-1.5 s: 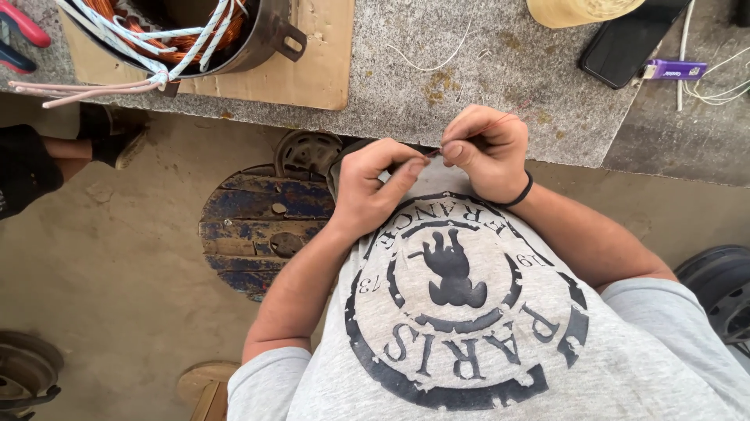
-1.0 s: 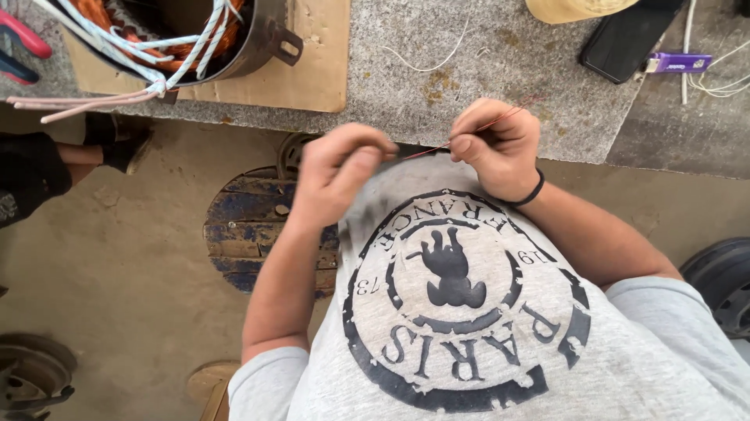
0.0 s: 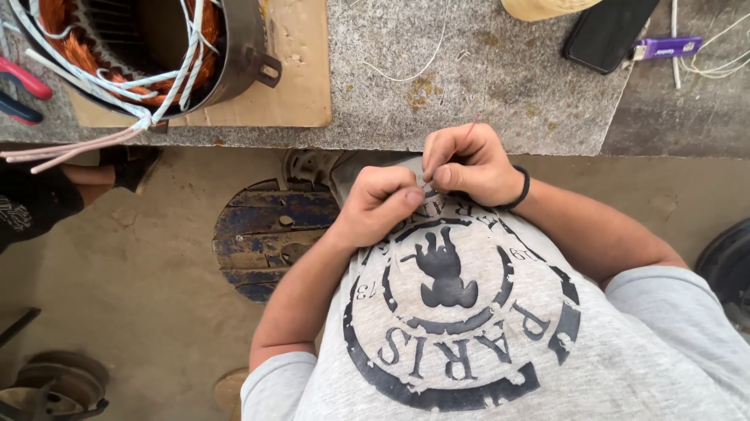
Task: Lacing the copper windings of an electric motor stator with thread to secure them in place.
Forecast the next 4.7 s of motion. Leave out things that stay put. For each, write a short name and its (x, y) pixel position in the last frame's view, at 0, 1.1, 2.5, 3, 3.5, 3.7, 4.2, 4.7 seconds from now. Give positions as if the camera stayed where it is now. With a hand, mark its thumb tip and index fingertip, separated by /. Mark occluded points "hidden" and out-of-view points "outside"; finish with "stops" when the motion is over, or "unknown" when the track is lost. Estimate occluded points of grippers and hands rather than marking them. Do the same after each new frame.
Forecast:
short thin copper wire: (425, 184) (392, 189) (378, 178) (374, 170) (393, 180) (396, 174) (391, 181) (398, 184)
left hand: (421, 191)/(406, 213) (372, 202)/(361, 225) (360, 178)/(388, 165) (367, 185)/(376, 182) (381, 188)/(389, 178) (385, 185)/(391, 173) (390, 189)/(397, 188) (390, 185)/(393, 192)
right hand: (431, 175)/(428, 175) (408, 178)/(405, 171) (381, 177)/(383, 175) (384, 180)/(381, 181) (400, 182)/(397, 177) (403, 173)/(401, 169) (396, 193)/(394, 183) (413, 190)/(407, 185)

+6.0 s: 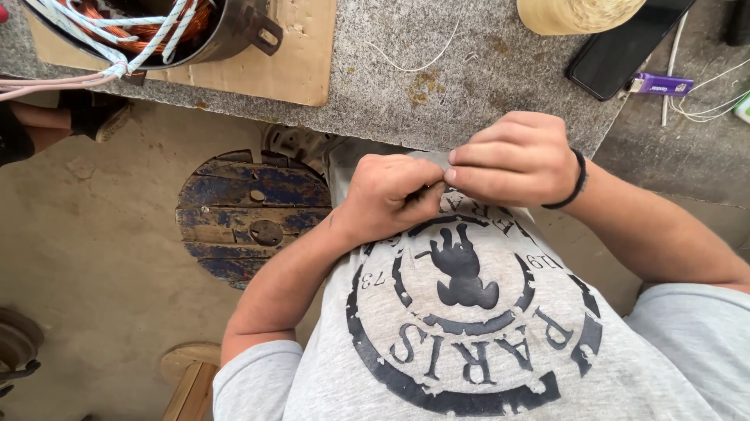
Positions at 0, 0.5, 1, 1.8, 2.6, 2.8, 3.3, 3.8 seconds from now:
short thin copper wire: (446, 179) (447, 180) (446, 173) (448, 159) (448, 156) (448, 157) (446, 153) (444, 149)
left hand: (444, 182)/(442, 187) (443, 180)/(437, 189) (438, 174)/(438, 179) (435, 157)/(428, 168) (436, 153)/(431, 166) (436, 152)/(439, 165) (429, 151)/(430, 163) (429, 146)/(429, 162)
right hand: (459, 181)/(448, 177) (448, 179)/(453, 175) (458, 175)/(454, 164) (454, 154)/(456, 147) (457, 159)/(461, 146) (462, 159)/(466, 155) (455, 152)/(453, 136) (453, 142)/(450, 146)

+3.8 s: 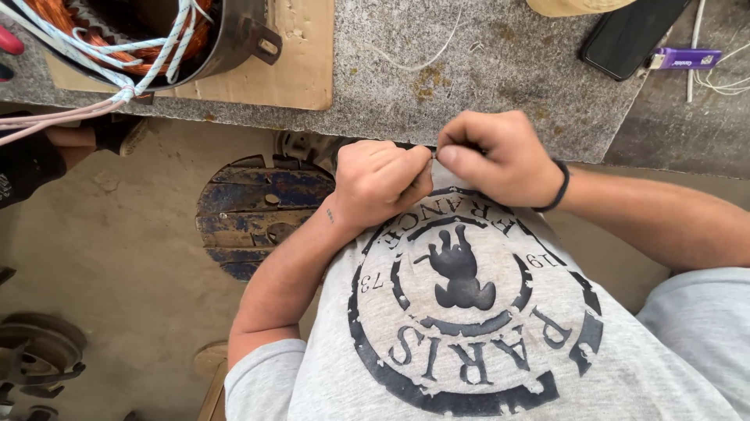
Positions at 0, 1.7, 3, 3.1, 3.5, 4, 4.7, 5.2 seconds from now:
short thin copper wire: (434, 156) (263, 171) (362, 265) (364, 267) (359, 264) (339, 235) (311, 194) (321, 203)
needle-nose pliers: hidden outside (370, 206) (372, 206) (367, 206) (352, 170) (330, 169) (334, 167)
left hand: (418, 154)/(419, 169) (249, 169)/(263, 173) (352, 265)/(368, 270) (352, 264)/(368, 270) (349, 259)/(362, 266) (279, 169)/(288, 163) (303, 190)/(314, 196) (314, 198)/(327, 203)
right hand: (443, 147)/(441, 151) outside (350, 176)/(339, 163) (354, 178)/(342, 162) (349, 180)/(338, 164) (332, 180)/(344, 169) (321, 145)/(308, 126) (318, 131)/(304, 123)

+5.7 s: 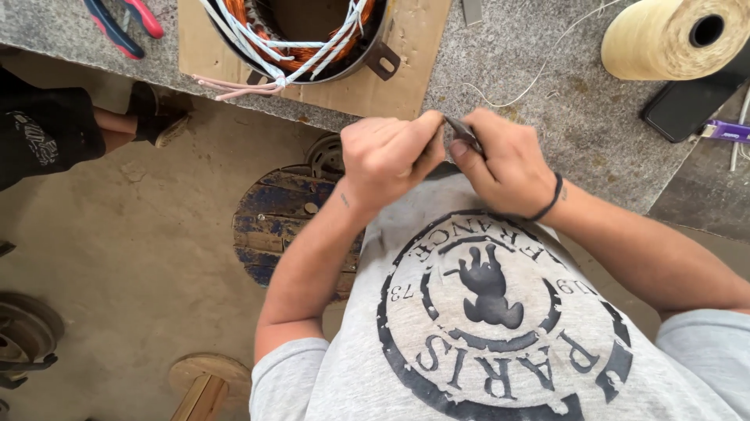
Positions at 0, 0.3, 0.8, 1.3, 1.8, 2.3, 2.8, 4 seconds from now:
short thin copper wire: (455, 173) (449, 164) (438, 149) (439, 159) (440, 161) (441, 163) (437, 164) (426, 151)
needle-nose pliers: (468, 136) (455, 159) (479, 136) (484, 140) (485, 142) (482, 147) (481, 145) (476, 131)
left hand: (436, 123)/(439, 123) (423, 140)/(418, 126) (426, 152)/(434, 151) (436, 164)/(441, 154) (435, 168)/(439, 164) (436, 168)/(438, 170) (426, 169)/(433, 163) (426, 140)/(421, 136)
right hand: (459, 140)/(461, 136) (449, 183)/(450, 175) (498, 130)/(474, 100) (512, 121)/(482, 92) (504, 108)/(481, 90) (494, 107)/(486, 102) (486, 146)/(476, 115) (492, 94)/(473, 78)

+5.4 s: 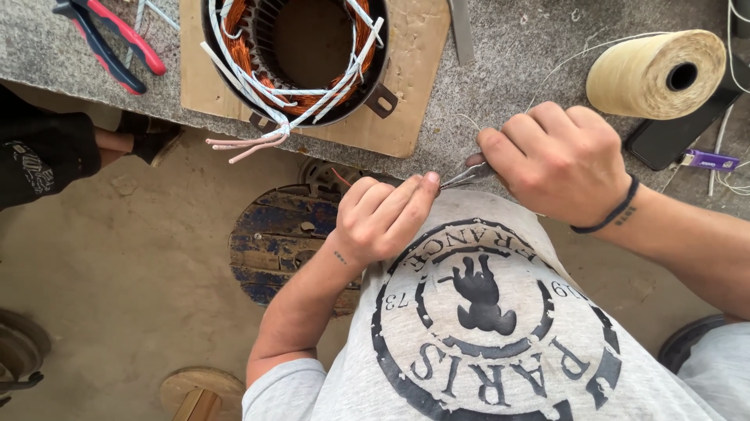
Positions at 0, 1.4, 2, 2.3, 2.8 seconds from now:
short thin copper wire: (437, 188) (442, 192) (449, 183) (479, 175) (520, 192)
needle-nose pliers: (479, 171) (485, 185) (486, 176) (527, 171) (575, 184)
left hand: (435, 177)/(434, 180) (437, 189)/(435, 196) (447, 184)/(444, 184) (473, 176)/(472, 172) (516, 195)/(523, 192)
right hand: (469, 145)/(492, 136) (491, 186)/(498, 168) (487, 177)/(490, 152) (513, 175)/(506, 149) (519, 195)/(523, 185)

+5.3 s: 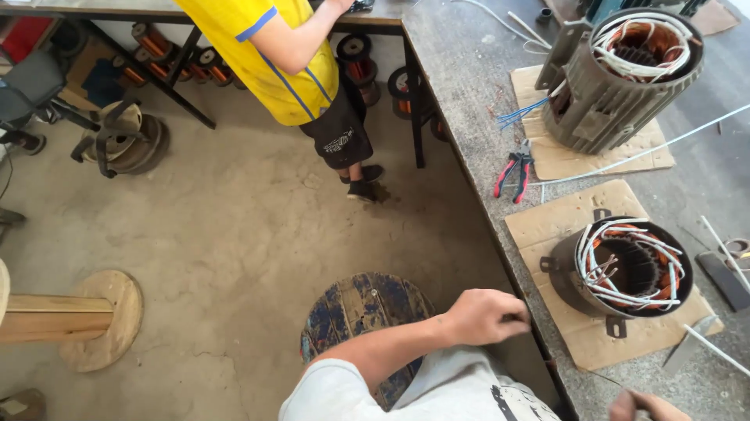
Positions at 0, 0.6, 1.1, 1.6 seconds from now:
left hand: (526, 327)/(523, 323) outside outside outside

